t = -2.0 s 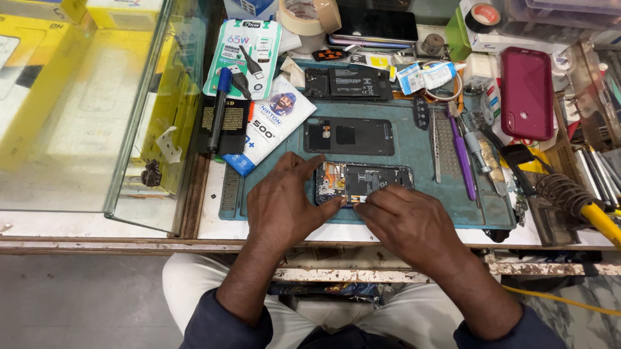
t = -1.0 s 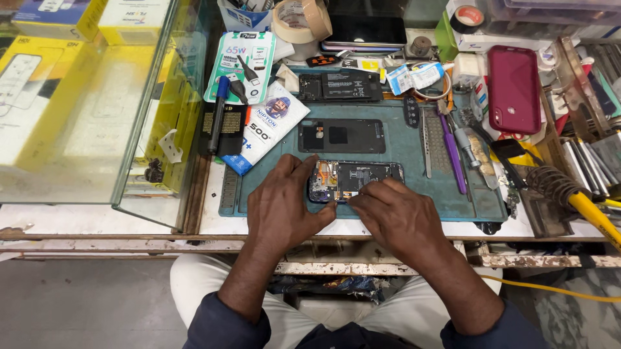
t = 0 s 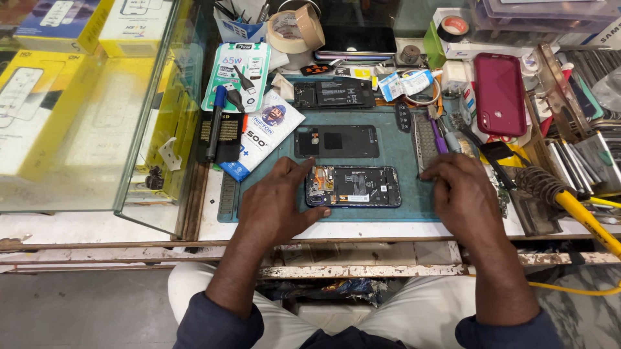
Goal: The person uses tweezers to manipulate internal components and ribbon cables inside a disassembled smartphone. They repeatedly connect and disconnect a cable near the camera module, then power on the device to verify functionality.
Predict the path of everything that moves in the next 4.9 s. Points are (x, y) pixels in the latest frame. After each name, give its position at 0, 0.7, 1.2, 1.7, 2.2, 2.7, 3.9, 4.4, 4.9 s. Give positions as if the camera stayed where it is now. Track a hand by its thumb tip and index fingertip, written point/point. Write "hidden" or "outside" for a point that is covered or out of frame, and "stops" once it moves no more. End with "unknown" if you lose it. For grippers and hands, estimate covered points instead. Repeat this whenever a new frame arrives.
opened blue smartphone: (353, 186) (350, 184) (344, 171) (343, 172) (355, 171) (367, 164) (378, 171) stops
left hand: (327, 216)/(310, 158) (327, 211)/(313, 157) (347, 195)/(348, 139) (350, 191)/(349, 139) (357, 193)/(351, 134) (392, 205)/(366, 130) (402, 215)/(349, 126) (405, 216)/(352, 126) (404, 216)/(355, 127)
right hand: (439, 179)/(427, 174) (361, 214)/(353, 185) (355, 208)/(357, 182) (351, 208)/(358, 171) (365, 194)/(363, 171) (390, 176)/(382, 162) (403, 179)/(404, 174) (410, 179)/(415, 175) (409, 181)/(414, 175)

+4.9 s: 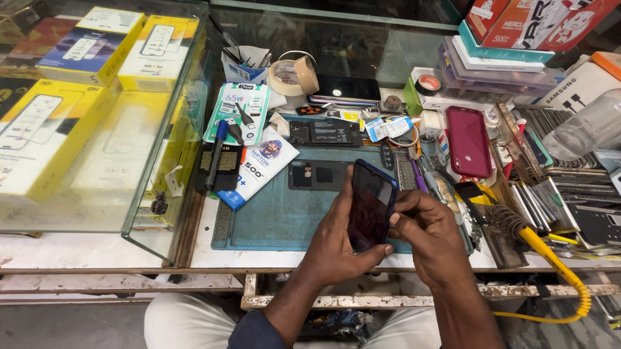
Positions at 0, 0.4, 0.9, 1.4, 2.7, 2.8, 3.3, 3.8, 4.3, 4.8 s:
opened blue smartphone: (372, 207) (372, 207) (376, 210) (376, 210) (337, 200) (331, 198) (333, 218) (338, 223) stops
left hand: (391, 249)/(348, 166) (388, 250)/(348, 167) (391, 253)/(351, 166) (389, 253)/(352, 166) (356, 221)/(321, 164) (355, 221)/(326, 164) (315, 245)/(307, 191) (303, 252)/(295, 201) (307, 252)/(296, 199) (311, 252)/(299, 193)
right hand: (394, 217)/(399, 212) (395, 218)/(401, 214) (405, 215)/(408, 216) (406, 216)/(408, 217) (369, 238)/(363, 217) (357, 249)/(356, 221) (363, 256)/(360, 208) (368, 250)/(359, 210) (371, 246)/(359, 208) (426, 203)/(425, 193)

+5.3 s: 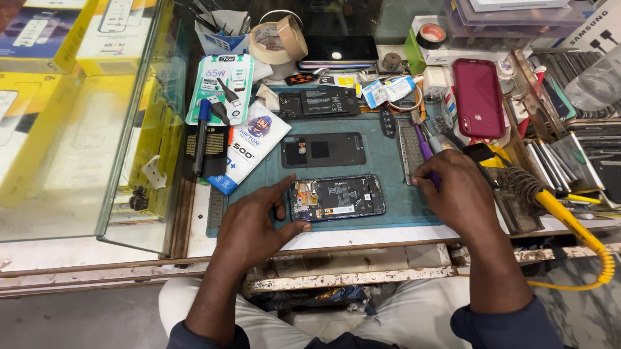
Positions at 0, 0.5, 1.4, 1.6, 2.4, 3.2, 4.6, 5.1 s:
small silver foil piece: (415, 180) (361, 215) (360, 215) (360, 213) (358, 215) (362, 215) (357, 150) hidden
left hand: (306, 232)/(291, 174) (311, 230)/(293, 177) (311, 231)/(293, 180) (311, 229)/(293, 179) (313, 233)/(290, 181) (310, 227)/(308, 222) (290, 204)/(288, 198) (291, 209)/(288, 196)
right hand: (415, 179)/(419, 174) (351, 217)/(350, 214) (347, 219)/(346, 217) (347, 218)/(346, 216) (347, 219)/(347, 218) (351, 218)/(348, 214) (342, 157)/(343, 152) (358, 144)/(351, 138)

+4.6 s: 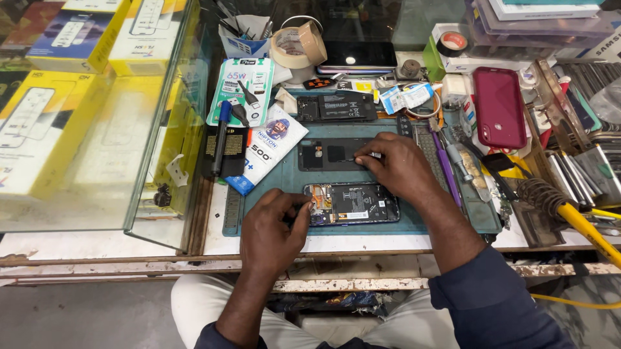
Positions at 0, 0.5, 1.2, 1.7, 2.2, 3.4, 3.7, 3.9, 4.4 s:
left hand: (307, 207)/(306, 201) (308, 211)/(305, 199) (318, 230)/(311, 219) stops
right hand: (359, 162)/(360, 157) (376, 150)/(370, 143) (350, 224)/(349, 216) (346, 224)/(346, 216) (345, 223)/(345, 216) stops

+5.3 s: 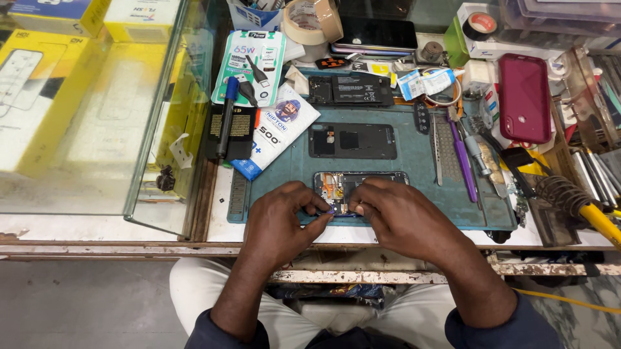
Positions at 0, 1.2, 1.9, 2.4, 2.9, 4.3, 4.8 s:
left hand: (326, 220)/(320, 210) (329, 218)/(322, 212) (330, 219)/(320, 214) (332, 219)/(320, 215) (339, 224)/(343, 215) (331, 222)/(340, 219) (343, 222)/(342, 221)
right hand: (361, 209)/(358, 205) (372, 224)/(370, 216) (368, 224)/(365, 216) (370, 225)/(368, 218) (367, 225)/(366, 216) (439, 185)/(438, 181) (437, 181)/(439, 173)

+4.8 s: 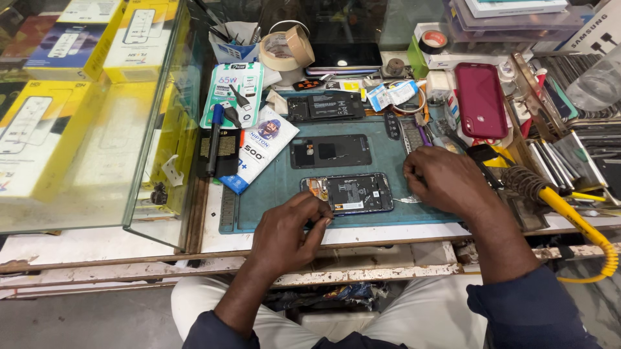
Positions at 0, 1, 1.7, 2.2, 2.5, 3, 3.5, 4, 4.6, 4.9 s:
left hand: (326, 221)/(325, 219) (324, 219)/(321, 215) (323, 221)/(320, 216) (323, 221)/(320, 217) (323, 220)/(319, 215) (320, 215)/(317, 213) (320, 213)/(312, 205) (320, 213)/(315, 203) (325, 219)/(321, 216) (320, 218)/(318, 216)
right hand: (411, 177)/(412, 170) (348, 123)/(352, 117) (349, 123)/(353, 116) (364, 127)/(365, 120) (360, 127)/(361, 121) (360, 128)/(356, 119) (338, 214)/(336, 201) (339, 217)/(339, 208) (346, 216)/(345, 209) (400, 177)/(403, 173)

